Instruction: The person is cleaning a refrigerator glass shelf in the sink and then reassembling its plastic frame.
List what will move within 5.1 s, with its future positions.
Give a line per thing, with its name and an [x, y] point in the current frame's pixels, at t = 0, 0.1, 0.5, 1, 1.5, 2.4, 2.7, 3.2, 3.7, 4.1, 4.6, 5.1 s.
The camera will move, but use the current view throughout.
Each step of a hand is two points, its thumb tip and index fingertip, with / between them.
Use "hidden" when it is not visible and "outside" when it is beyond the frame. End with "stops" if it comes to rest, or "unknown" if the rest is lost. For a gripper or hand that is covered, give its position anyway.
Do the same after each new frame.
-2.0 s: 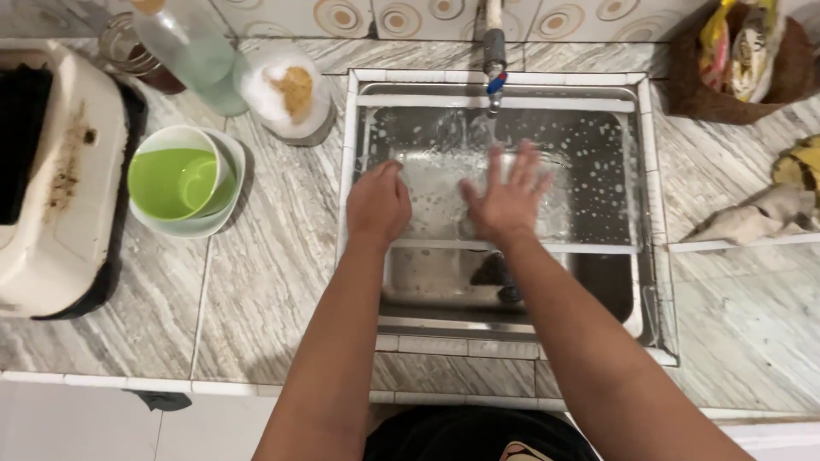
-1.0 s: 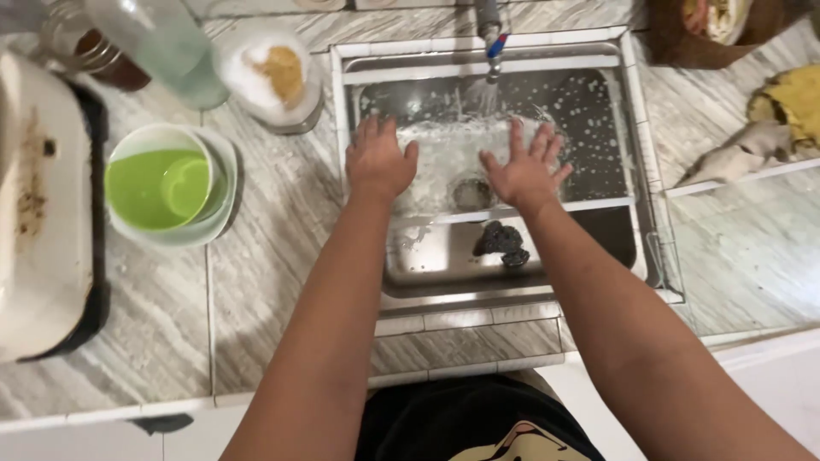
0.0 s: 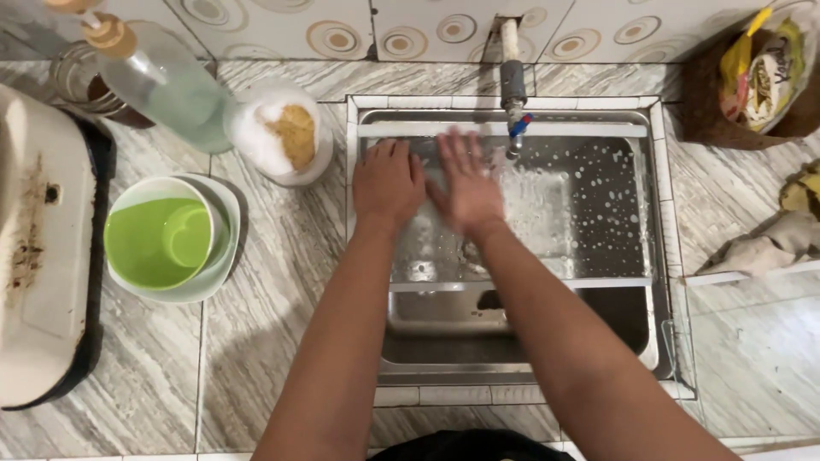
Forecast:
glass shelf with white plastic edge strips: [505, 205] [501, 204] [508, 206] [503, 204] [504, 202] [510, 209] [509, 209] [516, 212] [513, 216] [518, 218] [528, 221] [535, 228]
left hand: [415, 160]/[405, 145] [420, 167]/[410, 154] [442, 178]/[427, 150] [449, 181]/[426, 142] [443, 198]/[432, 158] [514, 209]/[500, 171] [525, 218]/[506, 174] [466, 238]/[439, 202] [448, 265]/[467, 226] [460, 267]/[476, 234] [464, 257]/[482, 226] [462, 253]/[486, 230]
right hand: [429, 187]/[439, 133] [454, 173]/[475, 130] [452, 177]/[475, 132] [547, 168]/[605, 155] [495, 201]/[528, 163] [536, 197]/[558, 151] [570, 192]/[620, 162] [476, 269]/[476, 218] [524, 303]/[553, 237] [582, 294]/[554, 246] [600, 279]/[576, 238] [611, 282]/[590, 241]

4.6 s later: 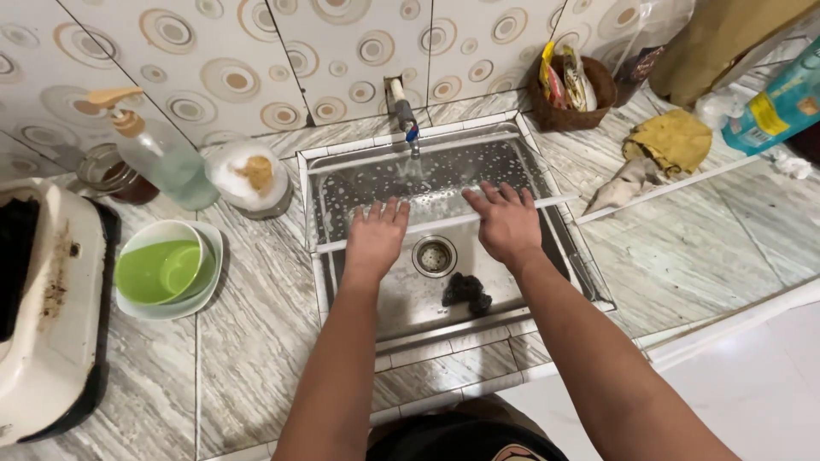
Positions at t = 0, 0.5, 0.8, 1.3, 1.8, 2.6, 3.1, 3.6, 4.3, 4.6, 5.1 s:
glass shelf with white plastic edge strips: [429, 187] [430, 184] [425, 183] [443, 184] [441, 188] [447, 181] [447, 173] [444, 193] [445, 236] stops
left hand: [395, 225]/[402, 202] [387, 215]/[401, 197] [383, 198]/[393, 190] [401, 178]/[393, 163] [396, 160]/[388, 152] [396, 132]/[396, 117] [394, 124]/[394, 114] [394, 132]/[392, 122] [390, 184]/[387, 183] [393, 190]/[391, 191] [393, 193]/[392, 195]
right hand: [489, 214]/[465, 191] [490, 206]/[469, 185] [492, 185]/[471, 173] [497, 159]/[490, 156] [487, 137]/[482, 137] [484, 122]/[476, 124] [480, 117]/[468, 116] [476, 125]/[468, 126] [459, 175]/[457, 178] [465, 193]/[458, 194] [454, 180]/[449, 183]

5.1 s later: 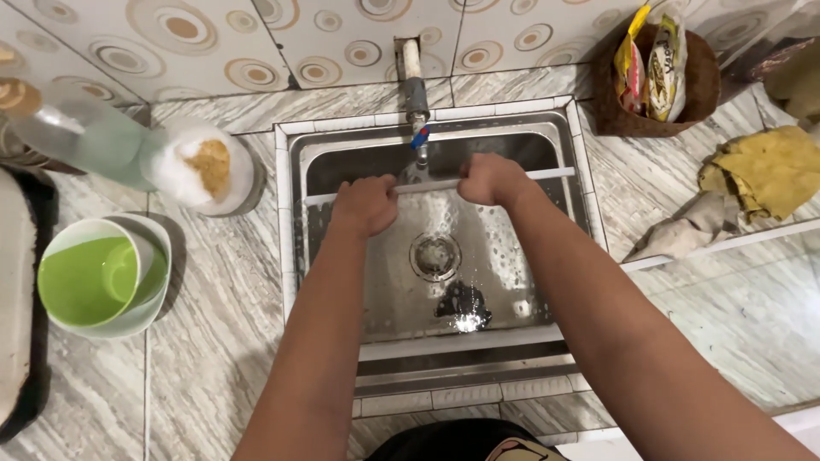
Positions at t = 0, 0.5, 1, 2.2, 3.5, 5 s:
glass shelf with white plastic edge strips: [448, 261] [450, 257] [446, 259] [441, 252] [439, 215] [438, 210]
left hand: [390, 194]/[391, 192] [395, 190]/[389, 181] [404, 246]/[386, 198] [391, 333]/[415, 259] [419, 314]/[406, 216] [405, 203]/[384, 168]
right hand: [471, 187]/[464, 184] [464, 184]/[461, 173] [458, 216]/[459, 175] [467, 340]/[439, 257] [428, 276]/[434, 193] [401, 188]/[426, 142]

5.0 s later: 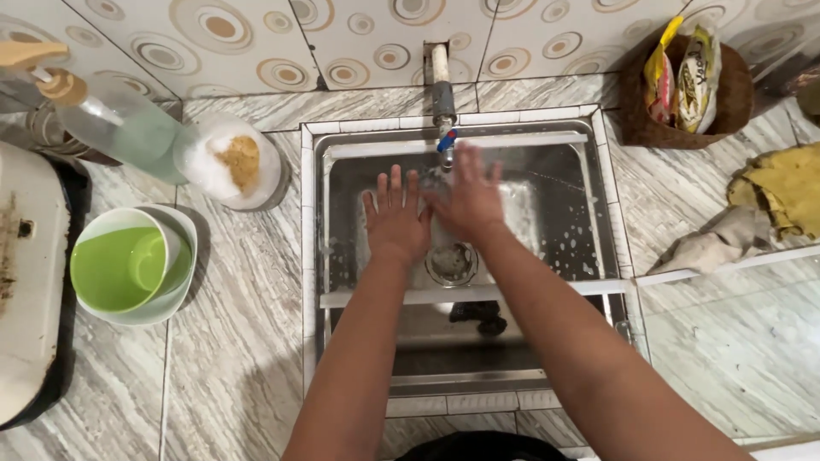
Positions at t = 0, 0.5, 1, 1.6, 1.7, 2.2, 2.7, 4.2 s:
left hand: [430, 207]/[411, 171] [426, 208]/[409, 172] [376, 245]/[367, 219] [368, 281]/[374, 234] [371, 281]/[373, 239] [383, 288]/[375, 246] [408, 280]/[399, 235] [410, 284]/[385, 201]
right hand: [428, 193]/[455, 147] [494, 190]/[539, 156] [383, 298]/[379, 245] [409, 305]/[432, 254] [378, 328]/[393, 277] [455, 310]/[492, 278] [438, 286]/[475, 248] [417, 267]/[446, 224]

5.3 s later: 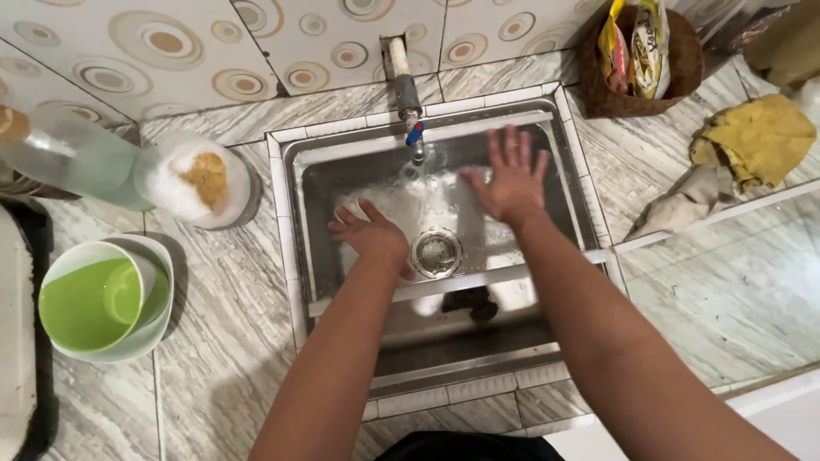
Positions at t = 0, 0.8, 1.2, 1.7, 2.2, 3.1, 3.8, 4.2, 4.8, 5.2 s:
left hand: [409, 279]/[359, 200] [334, 260]/[329, 221] [346, 260]/[333, 225] [341, 239]/[340, 238] [349, 259]/[338, 228] [386, 242]/[366, 181] [389, 231]/[370, 179] [376, 210]/[367, 176] [343, 235]/[344, 219] [350, 258]/[349, 230]
right hand: [462, 169]/[492, 127] [364, 242]/[360, 196] [480, 213]/[533, 189] [324, 315]/[327, 286] [385, 239]/[415, 192] [473, 184]/[524, 164] [436, 191]/[459, 155] [423, 173]/[450, 131] [342, 293]/[345, 235] [422, 274]/[419, 248]

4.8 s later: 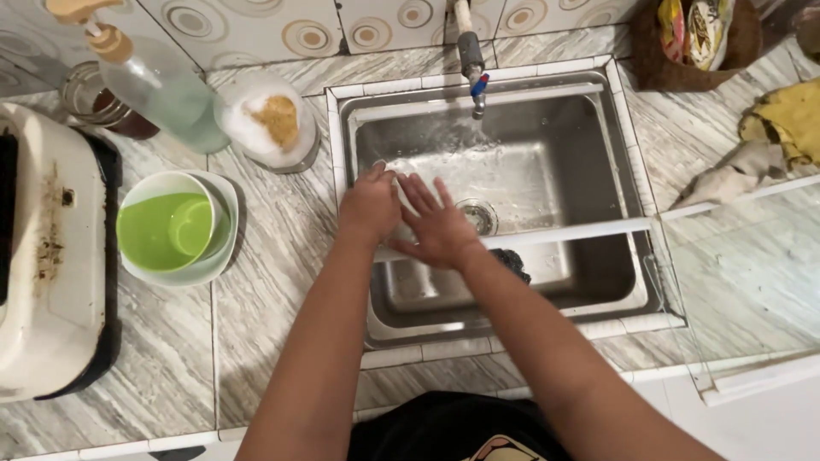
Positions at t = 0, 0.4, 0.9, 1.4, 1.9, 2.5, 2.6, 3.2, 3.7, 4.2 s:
left hand: [392, 188]/[392, 175] [395, 212]/[394, 187] [402, 212]/[397, 183] [412, 220]/[398, 162] [382, 189]/[382, 171] [392, 208]/[390, 179] [393, 206]/[390, 178] [417, 214]/[386, 174] [384, 187]/[381, 184] [436, 139]/[440, 152]
right hand: [388, 243]/[393, 188] [468, 227]/[465, 204] [442, 229]/[452, 185] [488, 104]/[475, 127] [415, 197]/[403, 197] [478, 166]/[500, 123] [443, 199]/[446, 157] [526, 167]/[569, 137] [404, 226]/[408, 184] [452, 133]/[456, 130]

